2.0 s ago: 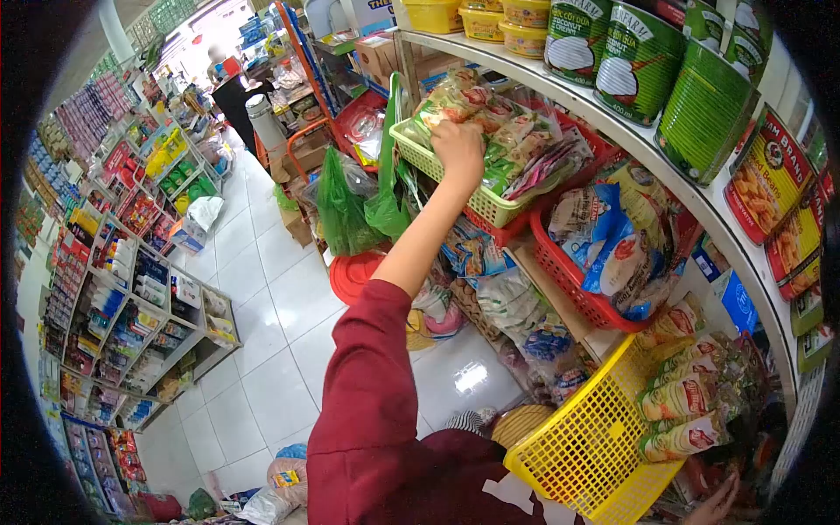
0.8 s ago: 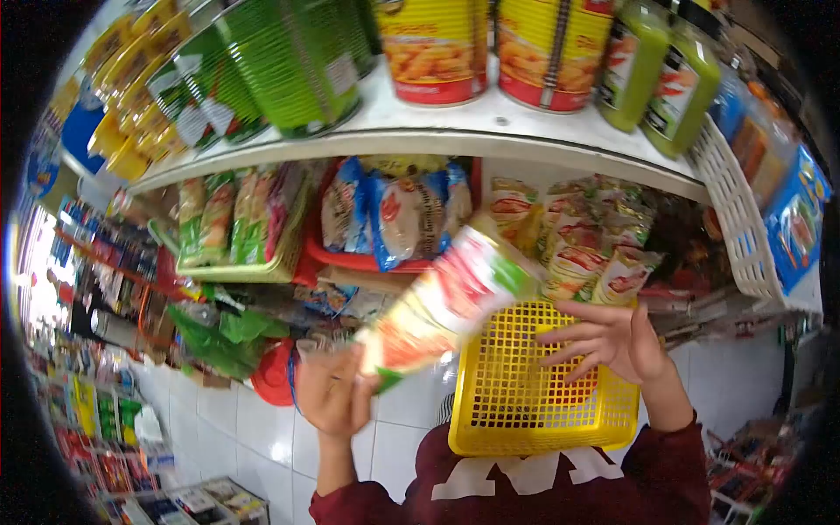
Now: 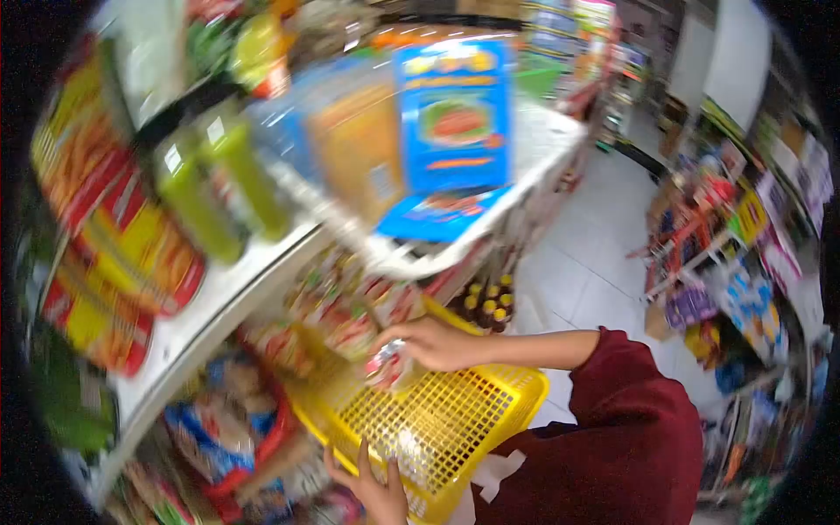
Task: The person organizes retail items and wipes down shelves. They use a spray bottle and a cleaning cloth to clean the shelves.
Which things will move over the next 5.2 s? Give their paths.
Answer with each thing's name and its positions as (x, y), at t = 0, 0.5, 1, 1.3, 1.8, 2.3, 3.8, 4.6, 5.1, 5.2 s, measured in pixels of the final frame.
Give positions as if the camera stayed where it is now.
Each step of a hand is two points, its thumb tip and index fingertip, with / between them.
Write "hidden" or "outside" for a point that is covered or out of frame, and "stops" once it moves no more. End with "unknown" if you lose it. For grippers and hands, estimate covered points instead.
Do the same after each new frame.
yellow plastic basket: (413, 407) (412, 404) (416, 406) (409, 400) (411, 400) (405, 422) (403, 405) (388, 417) stops
Aji-mayo mayonnaise pouch: (390, 357) (421, 331) (403, 338) (381, 341) (361, 343) (354, 364) (370, 328) (368, 328) (352, 363) (352, 363)
left hand: (391, 463)/(366, 444) (392, 462)/(369, 444) (391, 459)/(367, 444) (391, 460)/(366, 448) (391, 459)/(369, 445) (386, 465)/(363, 447) (372, 476)/(364, 448) (369, 475)/(353, 450) outside outside
right hand: (404, 347)/(378, 347) (406, 354)/(386, 333) (388, 325)/(375, 323) (378, 319)/(370, 309) (394, 368)/(385, 360) (386, 376)/(378, 373) (387, 371)/(345, 358) (338, 378)/(315, 358) (381, 438)/(356, 414) (394, 447)/(367, 426)

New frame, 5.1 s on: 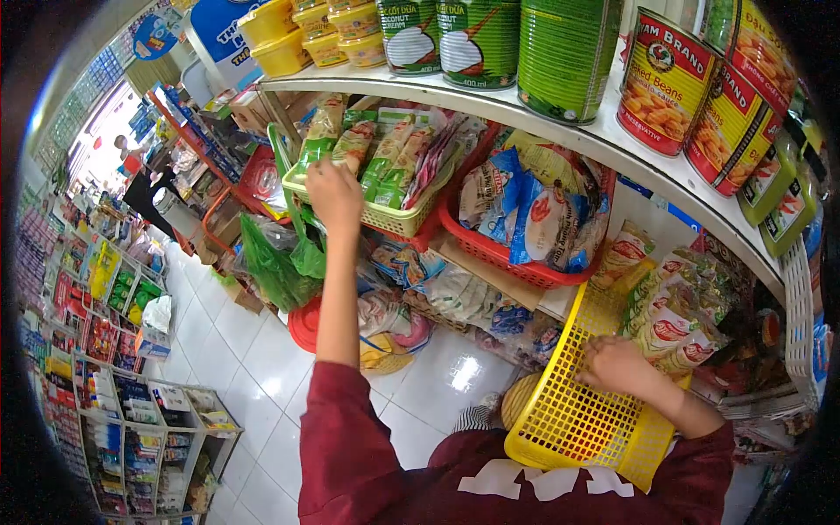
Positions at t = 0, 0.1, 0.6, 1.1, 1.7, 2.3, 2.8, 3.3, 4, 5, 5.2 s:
Aji-mayo mayonnaise pouch: (349, 148) (350, 152) (455, 313) (577, 361) (653, 280) (644, 274) stops
Aji-mayo mayonnaise pouch: (383, 157) (383, 157) (383, 157) (383, 157) (383, 157) (383, 157) (383, 157) (379, 150) (511, 321) (611, 271) (609, 271)
left hand: (355, 170)/(338, 166) (353, 172)/(327, 175) (443, 354)/(412, 319) (530, 406)/(516, 365) (567, 413)/(581, 380) (565, 409)/(575, 375) (562, 401)/(569, 366) (384, 170)/(360, 174) (472, 330)/(492, 328) (515, 381)/(522, 362) (502, 353)/(506, 336)
right hand: (583, 376)/(592, 345) (580, 390)/(587, 358) (620, 340)/(616, 311) (642, 329)/(637, 317) (656, 286)/(659, 270) (658, 249)/(654, 235) (684, 220)/(684, 215) (685, 356)/(683, 355) (649, 379)/(647, 359) (622, 265)/(620, 239) (629, 243)/(632, 226)

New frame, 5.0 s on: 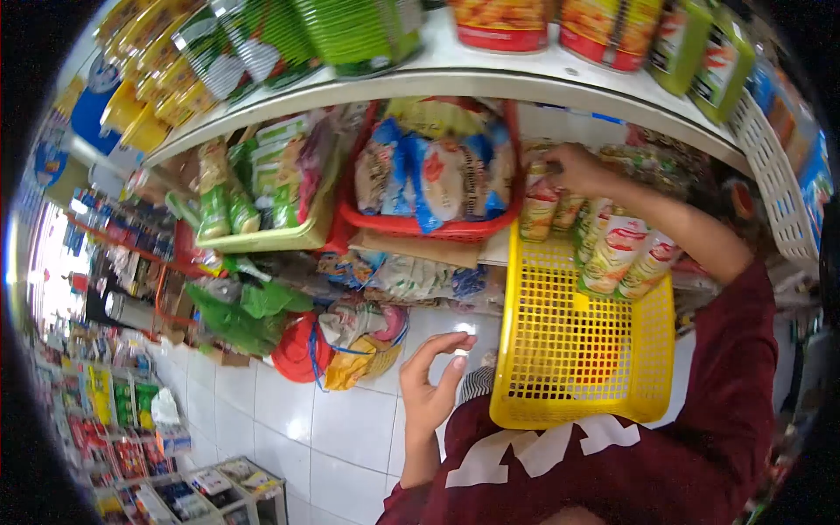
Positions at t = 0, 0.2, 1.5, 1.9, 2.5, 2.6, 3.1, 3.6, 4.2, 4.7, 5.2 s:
Aji-mayo mayonnaise pouch: (287, 184) (287, 184) (572, 273) (570, 212) stops
Aji-mayo mayonnaise pouch: (214, 190) (214, 190) (214, 190) (214, 190) (209, 185) (213, 182) (346, 307) (637, 339) (658, 292) (653, 287) (656, 286)
Aji-mayo mayonnaise pouch: (241, 205) (241, 205) (241, 205) (241, 205) (241, 205) (241, 205) (241, 205) (241, 205) (241, 205) (241, 205) (225, 189)
left hand: (464, 358)/(463, 335) (438, 333)/(436, 314) (523, 362)/(521, 327) (467, 372)/(463, 337) (224, 206)/(207, 213) (224, 203)/(206, 217) (296, 359)/(293, 330) (525, 365)/(534, 334) (527, 348)/(530, 330) (522, 339)/(523, 327) (249, 204)/(232, 208)
right hand: (546, 190)/(535, 163) (546, 164)/(544, 145) (607, 252)/(597, 242) (589, 188)/(585, 177) (628, 199)/(629, 186) (644, 222)/(644, 209) (632, 342)/(631, 282) (667, 344)/(657, 321) (684, 287)/(684, 262) (683, 276)/(683, 250) (702, 268)/(701, 255)

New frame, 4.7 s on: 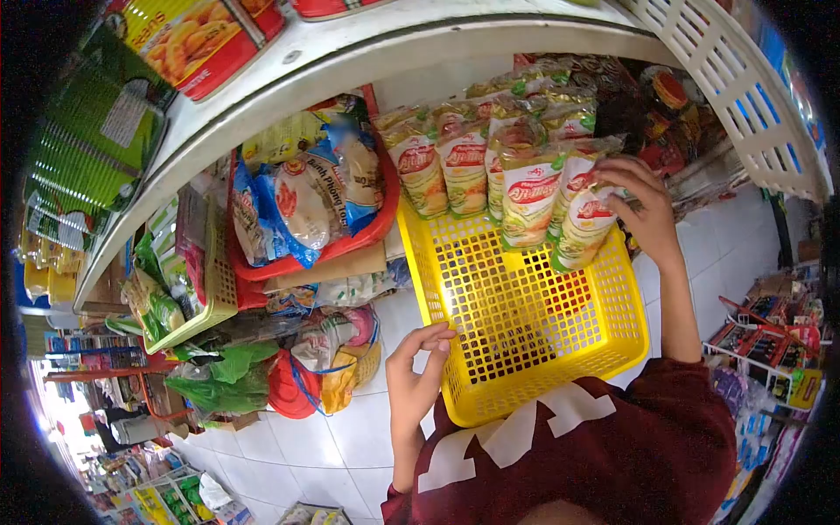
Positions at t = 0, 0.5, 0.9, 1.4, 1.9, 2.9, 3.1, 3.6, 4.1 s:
Aji-mayo mayonnaise pouch: (159, 302) (142, 297) (138, 307) (473, 349) (552, 311) (535, 225) stops
Aji-mayo mayonnaise pouch: (140, 304) (140, 304) (140, 304) (140, 304) (140, 302) (139, 296) (138, 293) (131, 333) (487, 431)
left hand: (444, 342)/(442, 327) (166, 300)/(156, 311) (147, 331)/(149, 322) (454, 423)/(452, 388) (501, 379)/(504, 339) (163, 312)/(148, 318) (150, 314)/(145, 317) (135, 350)/(138, 333) (470, 407)/(488, 386)
right hand: (618, 206)/(608, 176) (641, 187)/(634, 171) (663, 193)/(658, 178) (525, 365)/(488, 277) (580, 303)/(568, 251) (652, 188)/(647, 180) (647, 191)/(645, 190) (606, 213)/(604, 209) (528, 417)/(476, 416)

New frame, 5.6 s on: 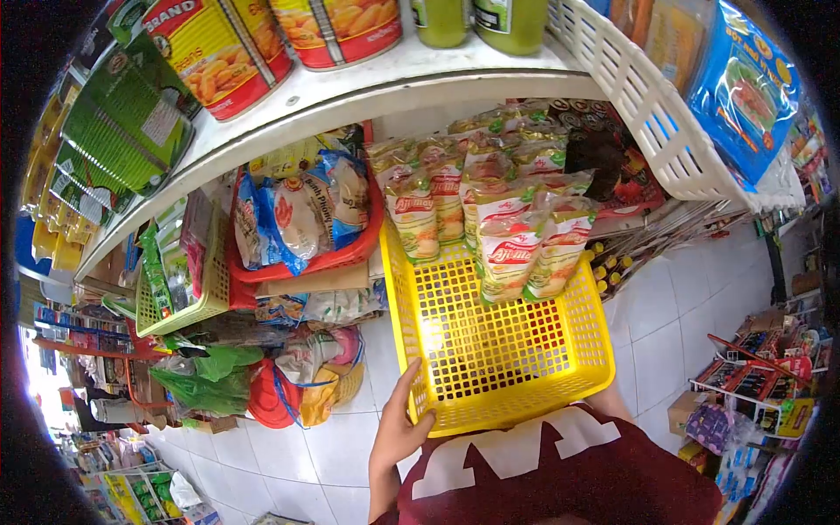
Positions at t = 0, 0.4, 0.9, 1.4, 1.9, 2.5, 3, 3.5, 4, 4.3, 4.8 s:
yellow plastic basket: (492, 308) (492, 309) (491, 281) (485, 263) (483, 263) (476, 262) (469, 263) (481, 266) (477, 256) stops
brown cleaning cloth: (593, 151) (593, 151) (593, 151) (593, 151) (593, 151) (615, 291) (551, 305) (552, 316) (553, 322) (554, 324) (547, 324)
left hand: (429, 413)/(416, 363) (419, 406)/(400, 382) (414, 371)/(393, 357) (410, 339)/(384, 324) (410, 340)/(382, 323) (419, 351)/(361, 338) (457, 366)/(444, 345) (453, 342)/(448, 351) (449, 347)/(449, 357) (446, 345)/(445, 360) (435, 340)/(436, 357)
right hand: (585, 351)/(584, 333) (560, 341)/(555, 326) (541, 341)/(541, 316) (564, 295)/(548, 289) (599, 191)/(602, 169) (640, 285)/(658, 243) (563, 319)/(574, 297) (537, 350)/(556, 310) (550, 358)/(562, 339) (544, 363)/(559, 337) (539, 365)/(551, 337)

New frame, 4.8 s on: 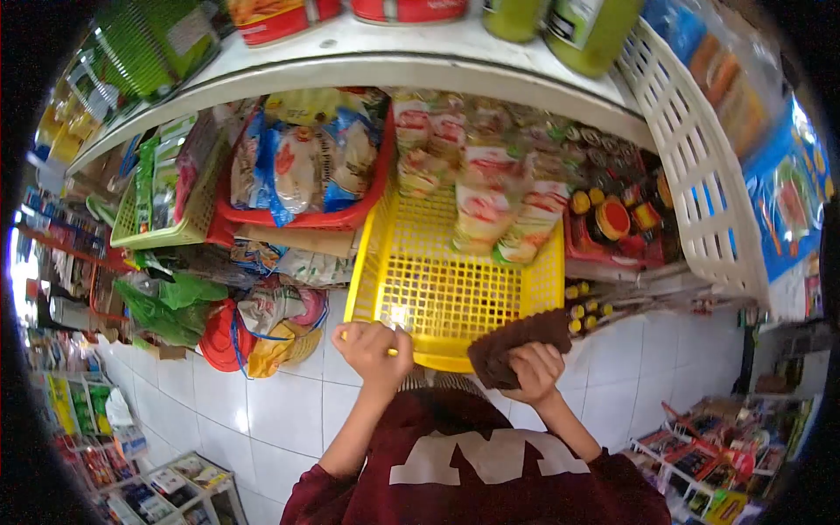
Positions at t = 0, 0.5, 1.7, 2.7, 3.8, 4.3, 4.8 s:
yellow plastic basket: (459, 262) (466, 268) (496, 265) (464, 263) (461, 248) (469, 193) (465, 202)
brown cleaning cloth: (514, 348) (523, 348) (560, 340) (513, 385) (508, 367) (515, 307) (509, 306)
left hand: (398, 330)/(394, 348) (443, 285)/(421, 285) (448, 343)/(436, 336) (434, 350)/(427, 336) (430, 330)/(422, 309) (437, 267)/(433, 253) (437, 257)/(439, 251)
right hand: (494, 385)/(514, 361) (491, 375)/(508, 353) (503, 380)/(517, 366) (539, 353)/(533, 337) (534, 335)/(534, 317) (541, 274)/(535, 266) (545, 266)/(537, 261)

